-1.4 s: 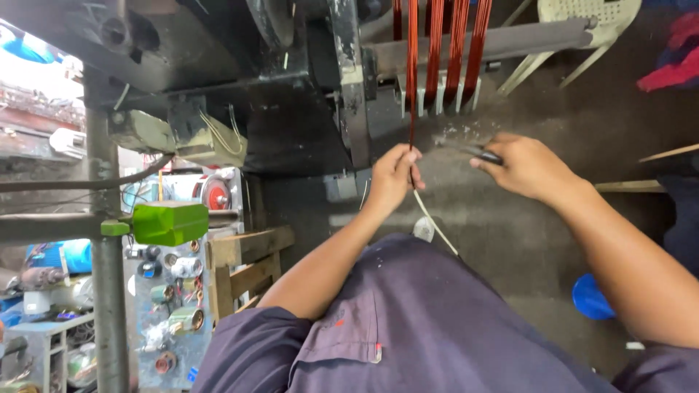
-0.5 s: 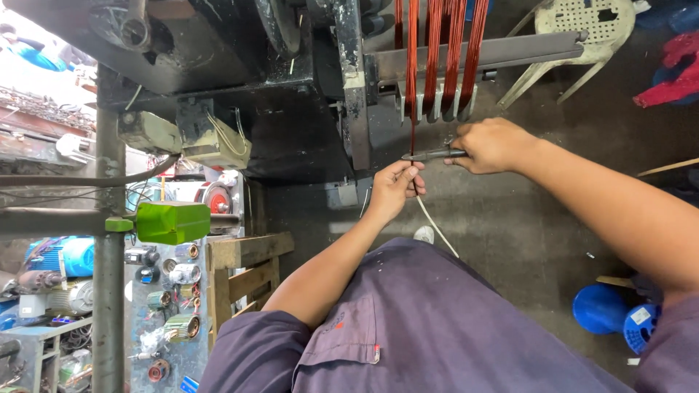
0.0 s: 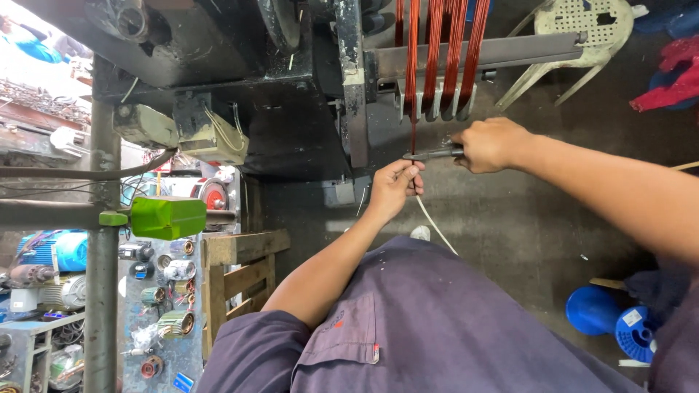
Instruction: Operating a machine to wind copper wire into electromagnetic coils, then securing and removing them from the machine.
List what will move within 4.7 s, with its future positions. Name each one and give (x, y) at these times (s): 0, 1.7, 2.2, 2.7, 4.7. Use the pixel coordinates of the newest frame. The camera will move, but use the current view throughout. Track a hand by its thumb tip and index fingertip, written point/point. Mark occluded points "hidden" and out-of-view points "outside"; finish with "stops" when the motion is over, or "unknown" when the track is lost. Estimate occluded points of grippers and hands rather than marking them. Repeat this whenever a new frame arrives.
green-handled wire cutters: (439, 153) (413, 169) hidden hidden hidden
copper feed wire with white sleeve: (434, 225) (362, 212) (323, 213) (298, 191) (283, 282)
left hand: (414, 167)/(423, 166) (336, 172)/(345, 173) (285, 171)/(294, 168) (265, 139)/(274, 138) (264, 176)/(267, 173)
right hand: (456, 162)/(466, 153) (456, 193)/(457, 186) unknown

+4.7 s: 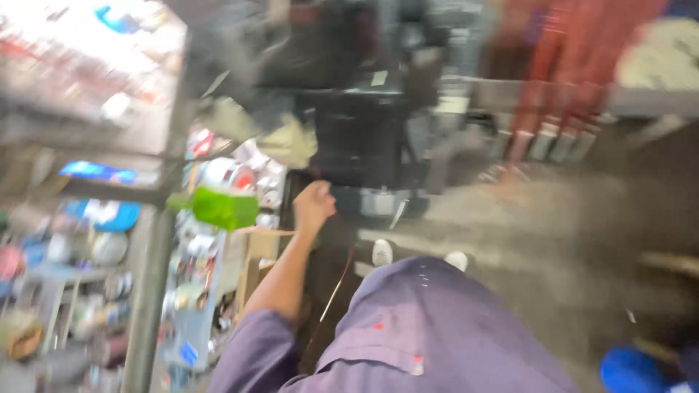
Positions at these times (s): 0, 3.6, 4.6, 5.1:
copper feed wire with white sleeve: (332, 297) hidden (496, 262) (496, 262)
left hand: (324, 188)/(326, 185) (569, 109)/(558, 121) (668, 32)/(654, 0) (641, 50)/(652, 7)
right hand: (529, 369)/(524, 364) (633, 141)/(614, 127) (624, 37)/(616, 39) (639, 36)/(628, 31)

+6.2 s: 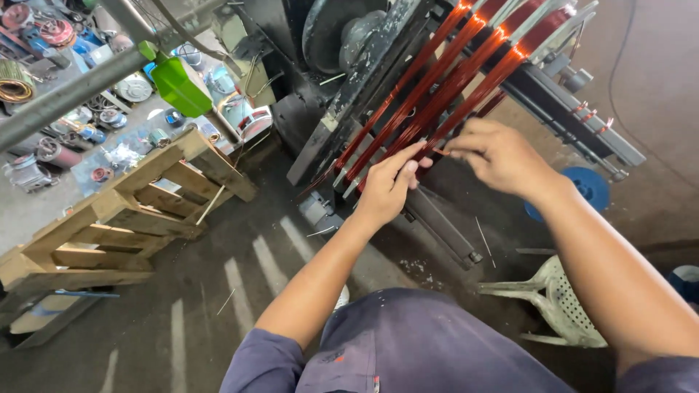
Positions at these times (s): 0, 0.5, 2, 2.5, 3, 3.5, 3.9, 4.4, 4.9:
short copper tie wire: (435, 150) (434, 140) (421, 143) (429, 130) (432, 138) (427, 142) (425, 147) stops
left hand: (414, 162)/(425, 142) (425, 156)/(429, 136) (429, 155)/(418, 153) (428, 151)/(428, 133) (428, 147)/(429, 133) (423, 152)/(433, 141) (421, 156)/(426, 154) (417, 159)/(418, 151) (360, 86)/(366, 98)
right hand: (455, 151)/(449, 151) (452, 143)/(438, 137) (428, 127)/(445, 126) (435, 121)/(461, 118) (435, 133)/(437, 134) (425, 138)/(441, 136) (430, 146)/(446, 141) (428, 148)/(442, 136) (452, 192)/(463, 173)

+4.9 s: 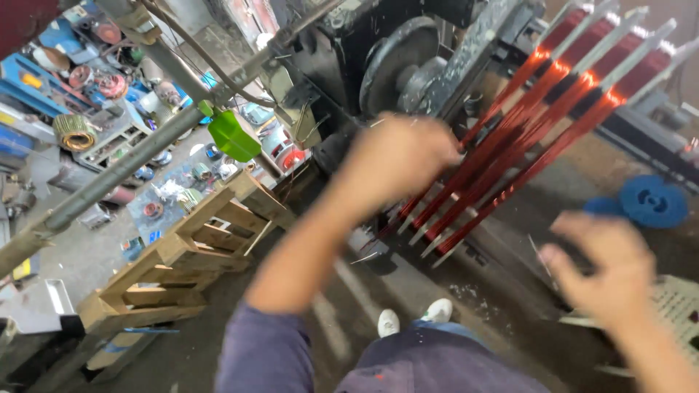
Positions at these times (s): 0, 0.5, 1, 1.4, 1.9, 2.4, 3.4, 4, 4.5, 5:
short copper tie wire: hidden hidden hidden (484, 210) (484, 200) (470, 191) (479, 177) (488, 178) (480, 175) (480, 180)
left hand: (437, 146)/(441, 156) outside outside (486, 223)/(484, 220) (481, 204)/(475, 163) (466, 202)/(480, 170) (478, 192)/(479, 178) (480, 189)/(485, 168) (477, 186)/(481, 166) (477, 189)/(474, 176)
right hand: (543, 247)/(554, 226) (509, 262)/(527, 250) (523, 259)/(533, 244) (493, 210)/(489, 214) (495, 216)/(496, 209) (464, 185)/(473, 199) (478, 165)/(493, 166) (534, 131)/(562, 112) (475, 164)/(491, 169) (480, 182)/(500, 167)

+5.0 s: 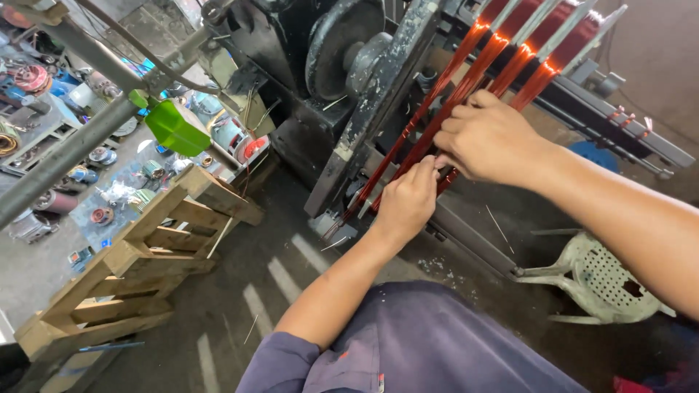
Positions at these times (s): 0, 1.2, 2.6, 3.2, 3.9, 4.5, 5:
short copper tie wire: hidden hidden (413, 154) (402, 130) hidden hidden (434, 135)
right hand: (438, 164)/(456, 147) (410, 205)/(411, 205) (409, 148)/(410, 160) (393, 139)/(402, 154) (408, 136)/(419, 141) (481, 94)/(469, 101) (445, 125)/(466, 131)

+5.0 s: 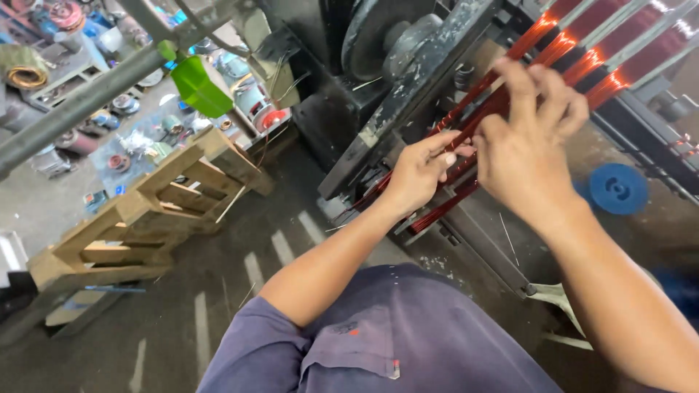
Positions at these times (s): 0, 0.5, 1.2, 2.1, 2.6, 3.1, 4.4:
winding frame with copper coils: (513, 109) (513, 109) (513, 109) (506, 137) (491, 150) (543, 139) (528, 96)
short copper tie wire: (463, 144) (457, 138) (448, 144) hidden hidden hidden hidden
left hand: (452, 156)/(461, 135) (449, 154)/(466, 141) (444, 164)/(442, 157) (357, 170)/(337, 168) (372, 163)/(352, 161) (393, 160)/(378, 145) (663, 74)/(652, 75)
right hand: (478, 137)/(499, 146) (462, 134)/(473, 133) (466, 137)/(480, 139) (631, 159)/(658, 153) unknown

